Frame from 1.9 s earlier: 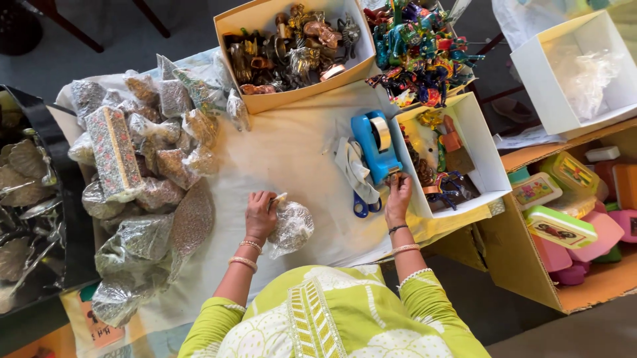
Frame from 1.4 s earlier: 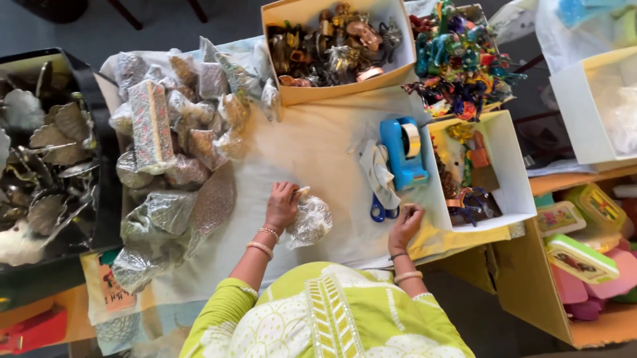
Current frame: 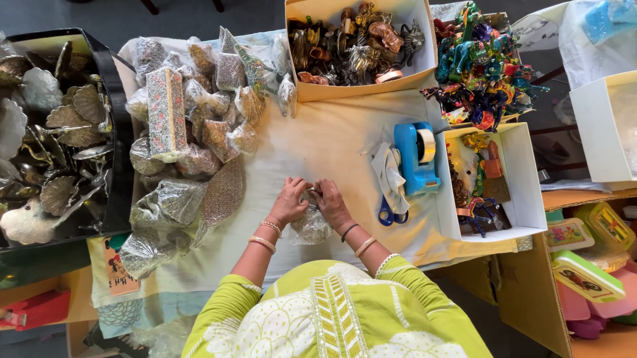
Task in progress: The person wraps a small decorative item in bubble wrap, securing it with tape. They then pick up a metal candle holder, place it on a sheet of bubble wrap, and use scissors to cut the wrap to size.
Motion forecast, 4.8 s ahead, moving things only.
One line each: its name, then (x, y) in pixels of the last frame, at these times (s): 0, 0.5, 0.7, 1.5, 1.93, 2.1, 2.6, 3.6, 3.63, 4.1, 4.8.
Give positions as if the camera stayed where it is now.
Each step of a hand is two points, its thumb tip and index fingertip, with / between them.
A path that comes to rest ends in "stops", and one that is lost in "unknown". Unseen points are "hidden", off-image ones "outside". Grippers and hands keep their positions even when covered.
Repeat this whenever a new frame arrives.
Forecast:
bubble-wrapped decorative item: (311, 220) (307, 220) (309, 220) (304, 219) (297, 219) (298, 220) (309, 218) (329, 187) (328, 186) stops
left hand: (305, 199)/(311, 187) (305, 195)/(307, 187) (304, 196)/(307, 188) (297, 197)/(302, 188) (304, 201)/(308, 188) (304, 200)/(306, 189) (306, 201)/(303, 181) (312, 179)/(310, 179) (312, 179)/(311, 179) (311, 177)/(307, 175) (313, 183)/(314, 175)
right hand: (311, 192)/(317, 187) (311, 193)/(311, 182) (311, 192)/(315, 184) (313, 194)/(312, 188) (323, 202)/(324, 199) (323, 205)/(322, 201) (318, 213)/(318, 199) (353, 169)/(344, 168) (350, 171)/(343, 169) (324, 180)/(323, 167) (320, 179)/(322, 171)

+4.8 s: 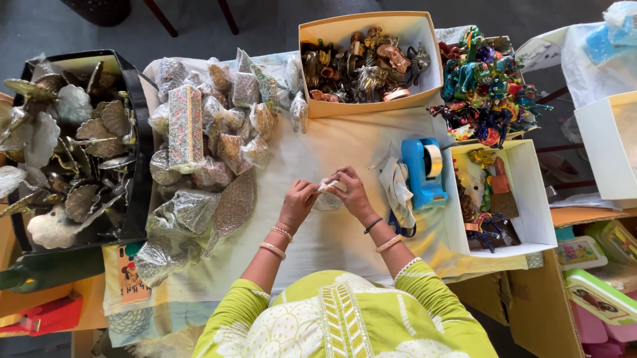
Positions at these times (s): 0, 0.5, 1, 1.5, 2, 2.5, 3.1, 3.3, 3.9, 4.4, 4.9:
bubble-wrapped decorative item: (328, 194) (337, 206) (334, 214) (340, 215) stops
strip of clear tape: hidden hidden hidden hidden hidden hidden hidden hidden (439, 193) (436, 202) (428, 221)
left hand: (318, 193)/(319, 185) (335, 222)/(341, 214) (334, 231)/(328, 223) (337, 227)/(329, 218) (335, 231)/(337, 201) stops
right hand: (325, 189)/(327, 182) (345, 211)/(348, 195) (340, 219)/(344, 207) (340, 201)/(340, 198) (337, 218)/(342, 201) (342, 209)/(346, 197) (441, 192)/(446, 190) (437, 185)/(445, 185) (444, 188)/(444, 191) (439, 198)/(438, 200) (432, 214)/(432, 215)

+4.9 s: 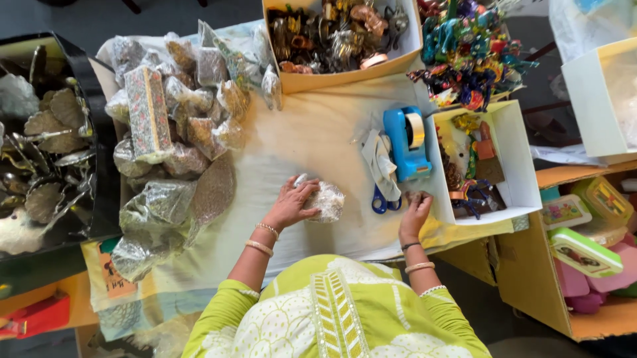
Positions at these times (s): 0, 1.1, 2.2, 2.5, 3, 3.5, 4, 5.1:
strip of clear tape: hidden hidden hidden hidden (432, 171) (413, 198) hidden hidden
right hand: (418, 190)/(417, 190) (323, 207)/(318, 189) (424, 154)/(428, 157) (427, 158)/(430, 159) (429, 168)/(439, 167) (416, 190)/(419, 190) (326, 185)/(330, 185) (329, 193)/(341, 178)

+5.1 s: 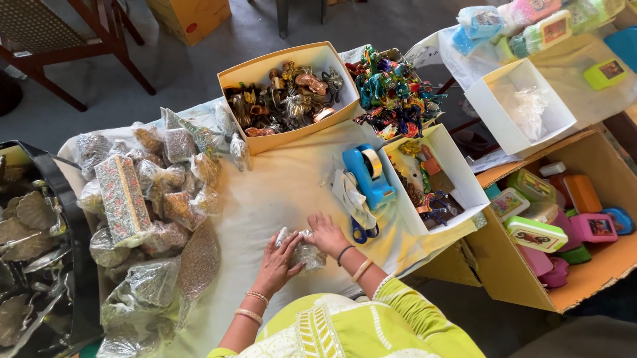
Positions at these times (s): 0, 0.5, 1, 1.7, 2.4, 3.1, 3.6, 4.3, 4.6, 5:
bubble-wrapped decorative item: (305, 251) (309, 251) (307, 249) (273, 231) (200, 302) (164, 317) outside (145, 354) outside (152, 354)
left hand: (303, 265)/(300, 235) (307, 261)/(301, 231) (310, 263)/(300, 229) (271, 231)/(272, 223) (217, 296)/(213, 288) (189, 310)/(181, 300) (171, 348)/(162, 338) (171, 348)/(160, 347) (179, 349)/(155, 357) (215, 339)/(217, 340)
right hand: (303, 238)/(311, 221) (305, 235)/(308, 231) (307, 230)/(312, 233) (315, 237)/(316, 230) (306, 246)/(303, 236) stops

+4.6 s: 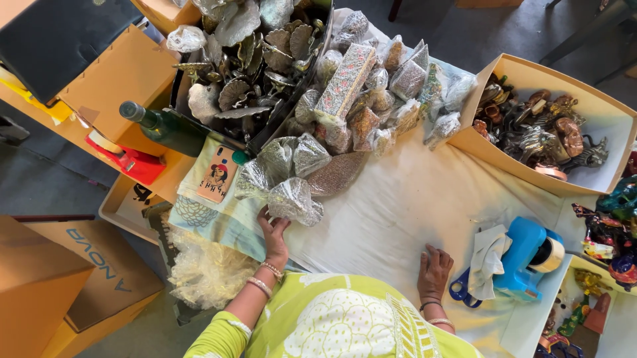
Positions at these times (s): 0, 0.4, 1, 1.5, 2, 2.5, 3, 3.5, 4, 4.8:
leaf-shaped metal candle holder: (244, 113) (244, 113) (244, 113) (252, 115) (256, 111) (247, 109) (246, 99) (276, 109) (308, 119) (400, 232)
white wiping cloth: (488, 260) (488, 260) (488, 260) (488, 260) (488, 260) (488, 260) (488, 260) (488, 260) (488, 260) (452, 211)
left hand: (285, 216)/(267, 204) (303, 235)/(303, 237) (310, 179)/(311, 177) (240, 117)/(245, 110) (238, 109)/(243, 103) (234, 92)/(232, 89) (237, 71)/(233, 66) (264, 80)/(271, 74) (296, 99)/(293, 94) (399, 205)/(401, 207)
right hand: (423, 253)/(427, 245) (423, 253)/(427, 245) (424, 255)/(428, 247) (423, 256)/(428, 247) (424, 257)/(429, 248) (426, 259)/(431, 250) (426, 260)/(431, 251) (427, 259)/(431, 250) (427, 257)/(431, 250) (465, 238)/(458, 231)

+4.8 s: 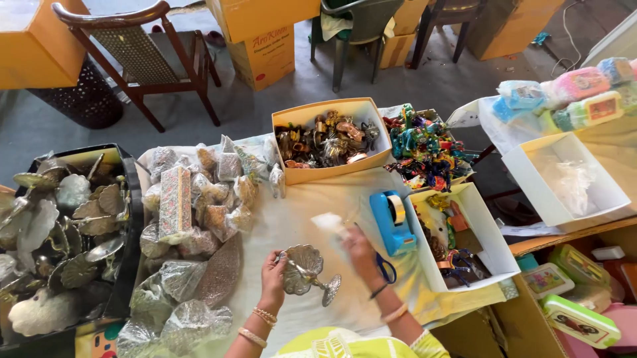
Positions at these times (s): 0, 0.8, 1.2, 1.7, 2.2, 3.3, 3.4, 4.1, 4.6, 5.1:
leaf-shaped metal candle holder: (307, 271) (318, 288) (308, 274) (314, 256) (301, 236) (312, 254) (309, 252) (332, 212) (320, 205) (320, 205)
white wiping cloth: (329, 225) (318, 249) (333, 263) (334, 248) (348, 217) (311, 231) (327, 239) (358, 238) (351, 238) (351, 238)
left hand: (285, 253)/(289, 254) (309, 255)/(315, 253) (290, 250)/(296, 254) (287, 246)/(303, 229) (272, 234)/(286, 214) (292, 241)/(306, 228) (291, 240)/(303, 230) (337, 207)/(341, 201) (305, 292)/(301, 270) outside/(277, 356)
right hand: (346, 238)/(339, 236) (332, 273)/(330, 263) (346, 283)/(341, 275) (337, 251)/(338, 249) (354, 243)/(353, 231) (326, 275)/(326, 258) (335, 267)/(336, 256) (343, 256)/(353, 239) (339, 258)/(348, 241) (338, 256)/(346, 238)

